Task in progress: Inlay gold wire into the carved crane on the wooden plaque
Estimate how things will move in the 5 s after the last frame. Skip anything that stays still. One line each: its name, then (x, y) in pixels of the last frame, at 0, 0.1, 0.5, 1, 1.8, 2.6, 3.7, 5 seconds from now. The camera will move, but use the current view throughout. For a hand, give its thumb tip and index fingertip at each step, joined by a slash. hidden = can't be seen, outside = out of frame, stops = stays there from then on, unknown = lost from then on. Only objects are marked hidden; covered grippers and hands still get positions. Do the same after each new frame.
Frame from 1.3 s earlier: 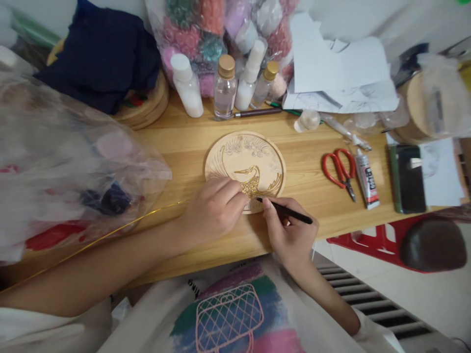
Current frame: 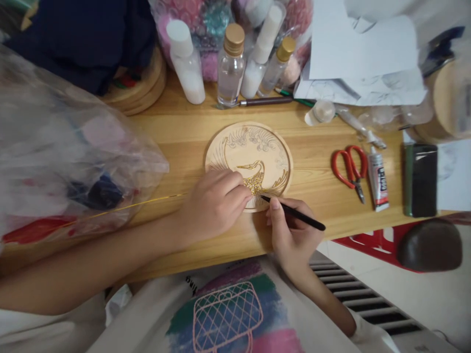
long thin gold wire: (136, 204) (136, 204) (134, 202) hidden hidden hidden hidden (64, 95)
left hand: (251, 193)/(243, 201) (251, 193)/(243, 201) (251, 192)/(243, 200) (251, 187)/(245, 191) (248, 185)/(243, 191) (248, 184)/(245, 190) (255, 180)/(252, 188) (255, 178)/(251, 186)

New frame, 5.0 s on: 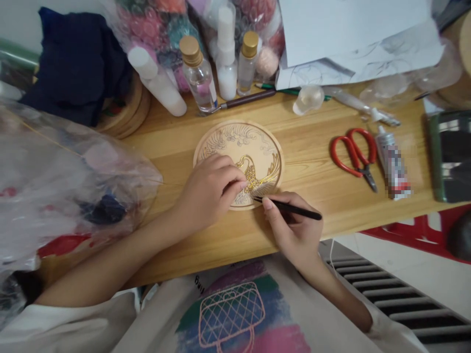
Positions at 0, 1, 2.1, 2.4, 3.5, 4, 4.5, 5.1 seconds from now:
black tweezers: (288, 207) (289, 208) (297, 202) (303, 201) (339, 300) (333, 301) (337, 297) (349, 287)
long thin gold wire: (52, 137) (75, 141) (71, 140) (74, 140) (75, 141) (81, 146) (61, 146) (45, 147)
left hand: (243, 180)/(241, 188) (245, 180)/(242, 188) (243, 180)/(242, 188) (243, 181)/(242, 189) (247, 217)/(244, 228) (248, 222)/(245, 235) (249, 216)/(245, 228) (251, 207)/(245, 219)
right hand: (264, 202)/(263, 201) (264, 203)/(262, 200) (270, 195)/(269, 193) (272, 200)/(271, 193) (292, 277)/(278, 265) (289, 278)/(274, 269) (284, 264)/(279, 258) (289, 247)/(286, 251)

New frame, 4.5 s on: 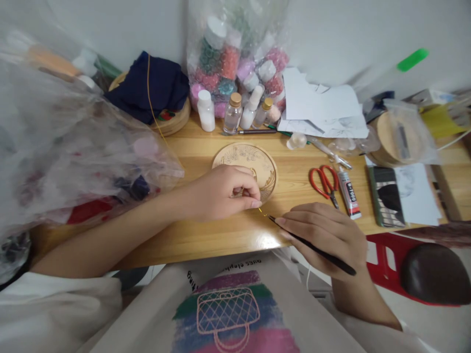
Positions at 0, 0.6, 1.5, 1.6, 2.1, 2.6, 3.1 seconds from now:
black tweezers: (311, 244) (317, 236) (288, 201) (291, 200) (292, 198) (291, 198) (300, 196)
left hand: (258, 201)/(254, 209) (261, 195)/(256, 202) (250, 184)/(247, 189) (250, 184)/(247, 188) (248, 185)/(246, 190) stops
right hand: (280, 231)/(277, 226) (284, 221)/(282, 220) (270, 206)/(269, 199) (271, 204)/(271, 198) (272, 204)/(271, 196) (272, 203)/(272, 197) (289, 196)/(284, 187)

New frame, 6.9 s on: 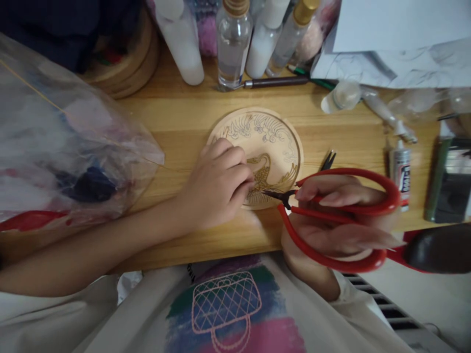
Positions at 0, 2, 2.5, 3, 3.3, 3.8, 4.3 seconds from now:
red-handled scissors: hidden hidden hidden (329, 225) (397, 219) (351, 239) (355, 282)
long thin gold wire: (48, 100) (40, 101) (30, 101) hidden hidden hidden hidden
left hand: (253, 178)/(248, 187) (260, 181)/(249, 188) (257, 182)/(248, 187) (259, 185)/(253, 186) (255, 249)/(264, 260) (282, 325)/(296, 339) unknown

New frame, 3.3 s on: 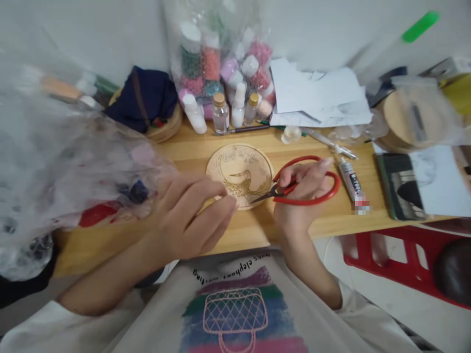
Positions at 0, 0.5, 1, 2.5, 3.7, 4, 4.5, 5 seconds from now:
red-handled scissors: (296, 186) (279, 199) (279, 217) (286, 204) (297, 188) (305, 185) (360, 179) (395, 188)
long thin gold wire: (140, 106) (191, 116) (202, 119) (212, 148) (225, 125) (247, 158) hidden hidden
left hand: (229, 209)/(232, 212) (243, 249)/(247, 247) (243, 273)/(246, 279) (246, 256)/(256, 269) (251, 231)/(262, 241) (253, 224)/(261, 232) (283, 187)/(296, 193) (412, 104)/(405, 113)
right hand: (328, 154)/(288, 186) (313, 148)/(284, 189) (303, 158)/(284, 208) (310, 157)/(289, 195) (330, 145)/(301, 179) (339, 133)/(311, 174) (438, 123)/(362, 169) outside/(388, 178)

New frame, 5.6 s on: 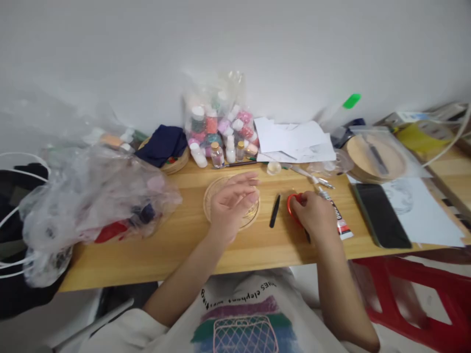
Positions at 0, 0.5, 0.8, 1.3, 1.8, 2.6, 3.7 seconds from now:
red-handled scissors: (297, 213) (299, 210) (317, 228) (306, 198) stops
glue tube: (338, 218) (338, 218) (338, 218) (333, 217) (337, 213) (257, 246) (273, 239)
small white glue cap: hidden hidden hidden hidden (332, 177) (216, 212) (210, 168)
left hand: (260, 194)/(257, 195) (214, 215)/(211, 214) (210, 212)/(208, 212) (215, 213)/(212, 211) (220, 220)/(217, 218) (219, 223)/(218, 221) (212, 166)/(204, 170)
right hand: (292, 199)/(297, 206) (294, 197)/(299, 204) (307, 208)/(314, 215) (311, 188)/(318, 191) (326, 205)/(334, 206) (252, 255)/(253, 244) (253, 217)/(252, 220)

